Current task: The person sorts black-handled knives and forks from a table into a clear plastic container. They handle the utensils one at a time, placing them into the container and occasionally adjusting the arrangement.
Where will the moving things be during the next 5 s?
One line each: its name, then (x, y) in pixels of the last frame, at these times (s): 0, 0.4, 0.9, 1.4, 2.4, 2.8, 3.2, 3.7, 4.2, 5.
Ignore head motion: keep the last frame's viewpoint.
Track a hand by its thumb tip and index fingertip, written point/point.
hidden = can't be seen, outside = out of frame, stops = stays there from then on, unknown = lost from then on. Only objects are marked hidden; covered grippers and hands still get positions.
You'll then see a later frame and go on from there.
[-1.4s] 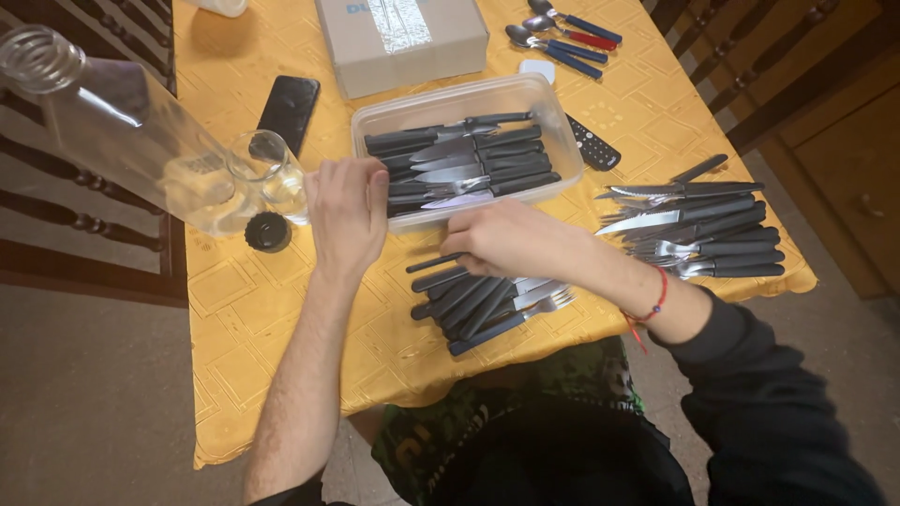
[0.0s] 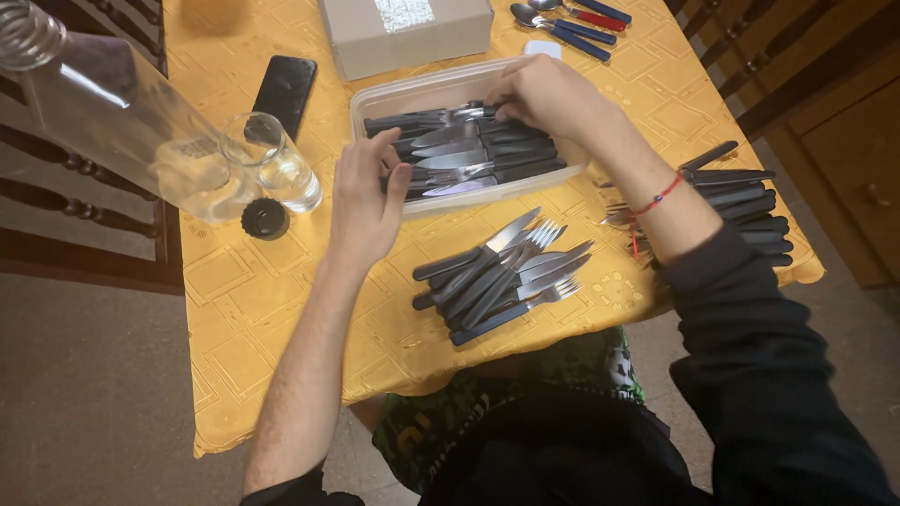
black-handled knife: (481, 247) (481, 247) (481, 247) (472, 259) (460, 124) (473, 111) (467, 106) (471, 104) (477, 126) (475, 124)
left hand: (405, 165)/(399, 137) (407, 166)/(405, 147) (403, 164)/(407, 149) (408, 175)/(416, 160) (388, 161)/(393, 164) (367, 157)/(373, 157) (367, 157)/(373, 157) (370, 157)/(376, 157) stops
right hand: (500, 116)/(490, 104) (493, 117)/(488, 106) (471, 250)/(467, 251) (484, 255)/(467, 252) (505, 126)/(492, 112) (507, 114)/(503, 88) (499, 108)/(501, 104) (512, 106)/(478, 97) (509, 119)/(488, 113) (456, 260)/(452, 259)

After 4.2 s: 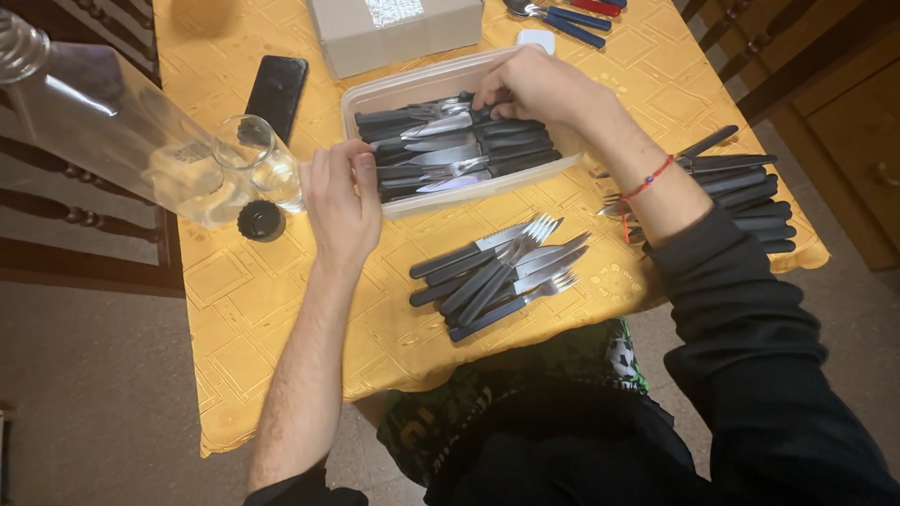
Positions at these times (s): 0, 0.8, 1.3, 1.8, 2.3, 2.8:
black-handled knife: (475, 247) (458, 253) (467, 164) (461, 139) (475, 130) (474, 128)
left hand: (361, 156)/(369, 156) (365, 155)/(369, 161) (412, 189)/(417, 185) (420, 179)/(412, 190) (378, 163)/(376, 150) (377, 161)/(378, 154)
right hand: (502, 111)/(481, 106) (452, 255)/(448, 254) (461, 184)/(463, 157) (476, 134)/(481, 135) (504, 130)/(499, 122) (482, 225)/(474, 232)

